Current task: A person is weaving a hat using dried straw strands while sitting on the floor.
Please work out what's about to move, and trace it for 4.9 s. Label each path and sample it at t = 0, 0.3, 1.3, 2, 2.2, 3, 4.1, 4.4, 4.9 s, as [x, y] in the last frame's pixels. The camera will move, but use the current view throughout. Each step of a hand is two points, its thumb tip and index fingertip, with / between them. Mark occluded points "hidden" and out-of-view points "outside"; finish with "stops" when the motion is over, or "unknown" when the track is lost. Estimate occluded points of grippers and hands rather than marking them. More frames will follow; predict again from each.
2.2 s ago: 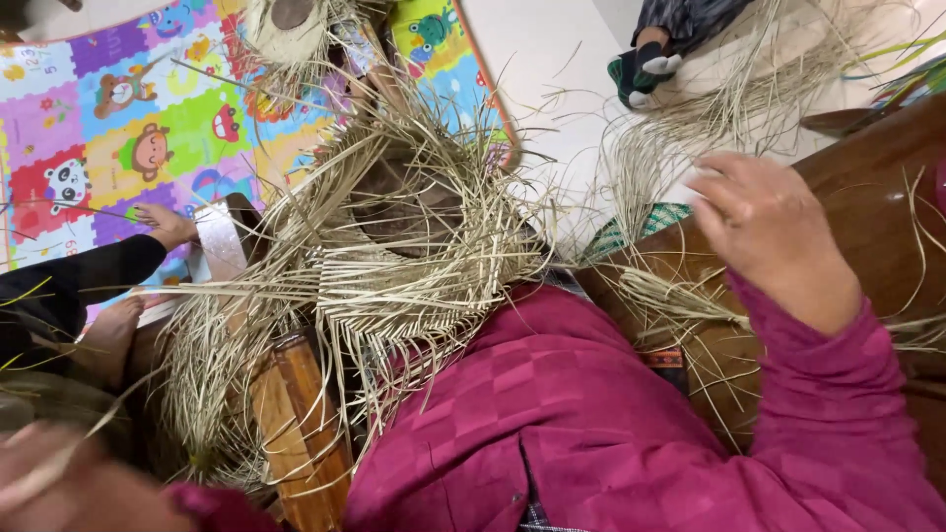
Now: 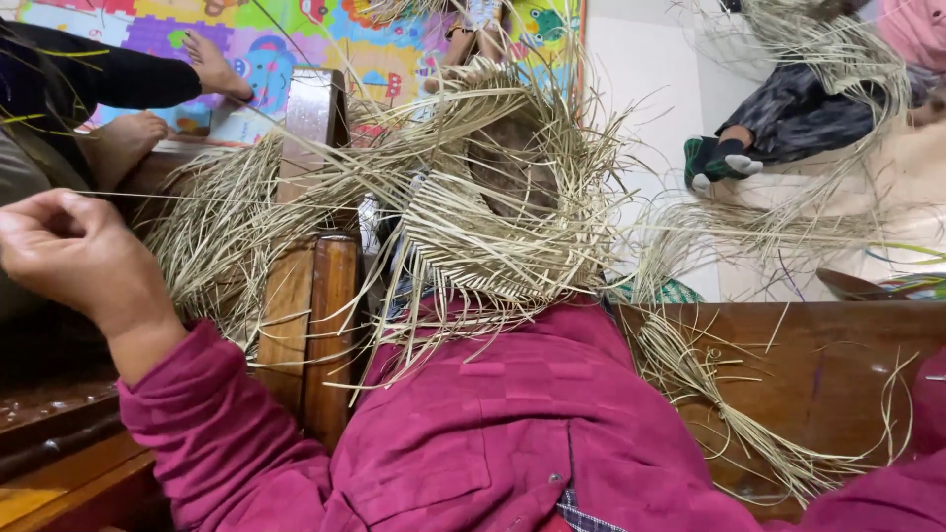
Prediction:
single dried straw strand: [148, 195] [337, 168] [392, 247] hidden hidden hidden hidden hidden hidden
left hand: [67, 194]/[74, 202] [321, 219]/[321, 221] [338, 294]/[339, 294] [442, 200]/[436, 213] [441, 203]/[438, 209] [439, 207]/[438, 216] [440, 207]/[436, 215] [437, 204]/[434, 204] [443, 209]/[440, 204]

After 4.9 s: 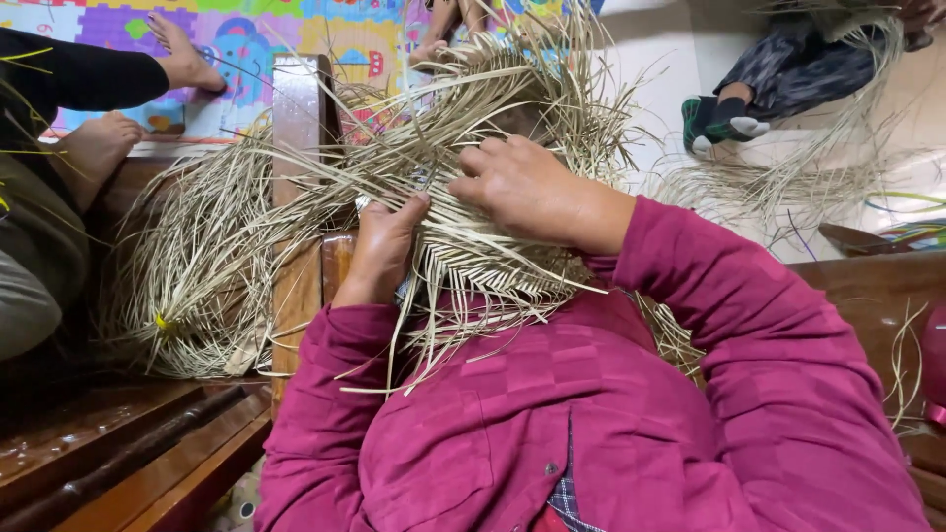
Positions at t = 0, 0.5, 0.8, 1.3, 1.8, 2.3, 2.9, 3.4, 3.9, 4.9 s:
left hand: [430, 198]/[426, 192] [420, 200]/[422, 204] [427, 196]/[427, 192] [435, 192]/[431, 194] [436, 178]/[429, 180] [429, 178]/[427, 182] [437, 176]/[434, 185] [434, 175]/[431, 182] [443, 179]/[435, 188] [429, 182]/[430, 198]
right hand: [474, 193]/[464, 190] [487, 176]/[482, 169] [468, 165]/[448, 162] [464, 172]/[435, 164] [452, 170]/[435, 160] [453, 169]/[452, 165] [439, 169]/[447, 170] [466, 154]/[471, 162] [435, 172]/[434, 172] [453, 190]/[459, 190]

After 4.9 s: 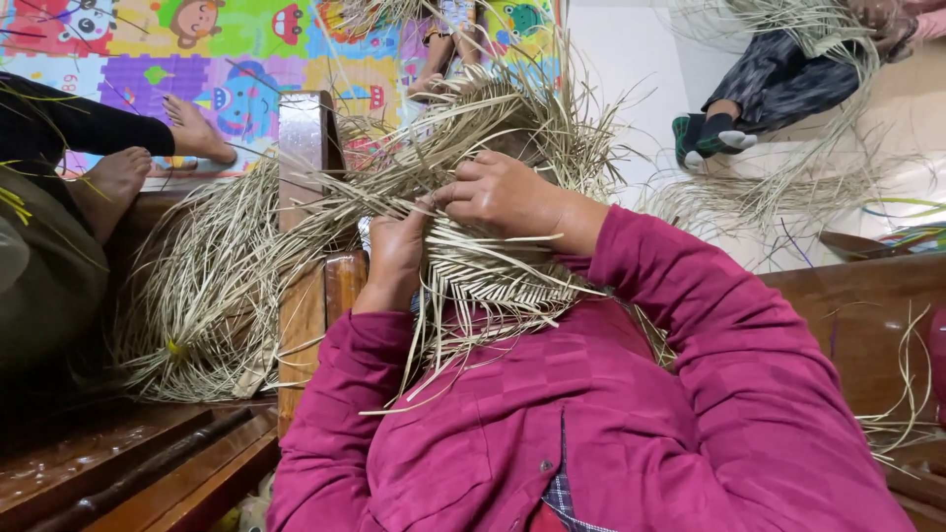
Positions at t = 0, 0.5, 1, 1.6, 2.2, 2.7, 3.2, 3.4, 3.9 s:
left hand: [428, 204]/[429, 219] [427, 199]/[431, 207] [432, 200]/[430, 212] [445, 199]/[437, 217] [436, 200]/[430, 223] [430, 196]/[425, 232] [419, 190]/[422, 215] [428, 210]/[419, 229] [417, 206]/[406, 224]
right hand: [448, 210]/[455, 210] [398, 145]/[393, 139] [436, 164]/[446, 173] [468, 208]/[461, 204] [570, 225]/[562, 237] [561, 228]/[536, 218] [453, 213]/[463, 205] [452, 214]/[457, 205] [450, 218]/[451, 204]

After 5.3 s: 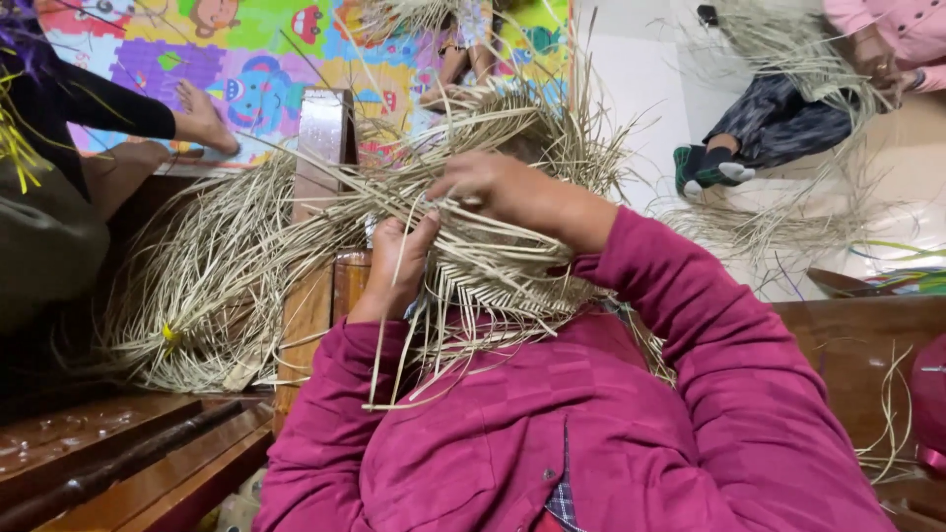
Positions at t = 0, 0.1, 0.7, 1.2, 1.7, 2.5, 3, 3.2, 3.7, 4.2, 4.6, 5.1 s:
right hand: [449, 213]/[431, 195] [451, 204]/[442, 207] [449, 218]/[456, 216] [410, 198]/[419, 194] [431, 205]/[433, 191] [434, 199]/[446, 194] [444, 208]/[449, 199] [447, 211]/[448, 204] [436, 207]/[441, 197] [449, 225]/[431, 214] [573, 254]/[556, 264] [709, 223]/[697, 209]

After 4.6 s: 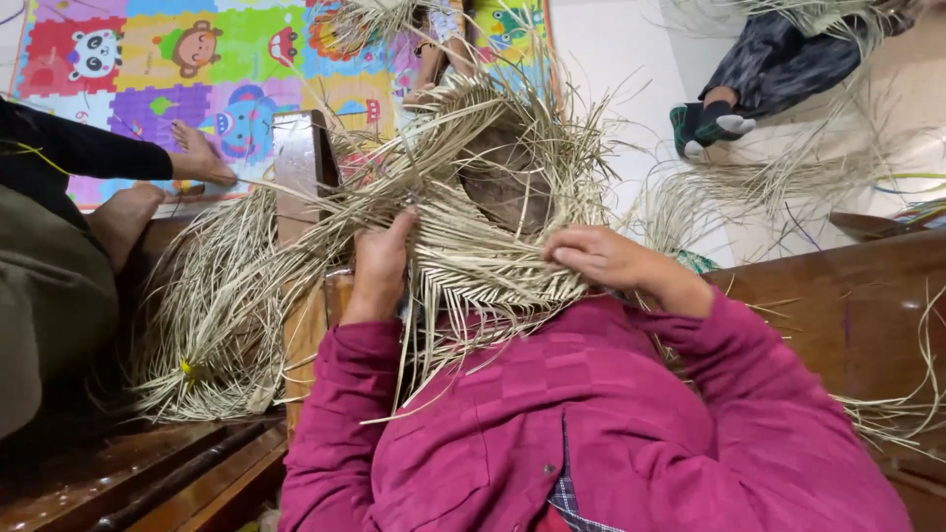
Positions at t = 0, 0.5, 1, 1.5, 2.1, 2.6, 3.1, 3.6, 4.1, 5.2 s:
left hand: [416, 223]/[407, 232] [403, 237]/[404, 247] [408, 232]/[405, 245] [415, 211]/[417, 214] [417, 224]/[418, 229] [420, 215]/[422, 225] [414, 219]/[413, 227] [405, 223]/[393, 232] [403, 241]/[408, 253] [392, 253]/[402, 257]
right hand: [551, 248]/[539, 260] [661, 204]/[645, 193] [436, 215]/[437, 211] [422, 210]/[414, 207] [411, 216]/[413, 207] [422, 225]/[427, 215] [453, 259]/[462, 253] [671, 273]/[664, 271] [449, 245]/[447, 247] [432, 235]/[430, 215]

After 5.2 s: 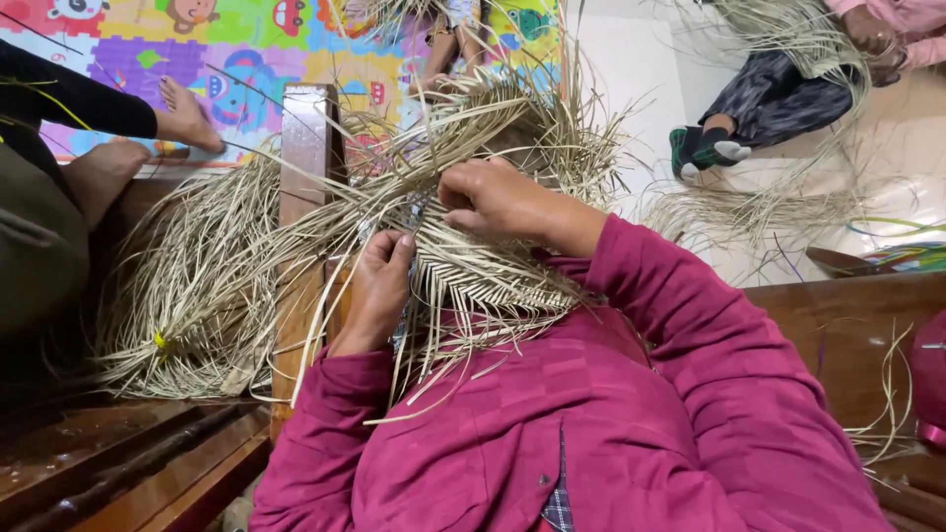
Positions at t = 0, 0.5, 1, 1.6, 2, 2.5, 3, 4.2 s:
left hand: [409, 237]/[418, 242] [413, 237]/[422, 242] [410, 236]/[419, 242] [417, 236]/[419, 241] [416, 230]/[420, 236] [418, 227]/[418, 235] [422, 228]/[423, 229] [423, 220]/[425, 220]
right hand: [449, 223]/[449, 203] [410, 226]/[410, 231] [413, 239]/[418, 227] [388, 229]/[392, 218] [414, 212]/[414, 213] [424, 229]/[433, 234] [409, 214]/[415, 213] [414, 207]/[423, 206]

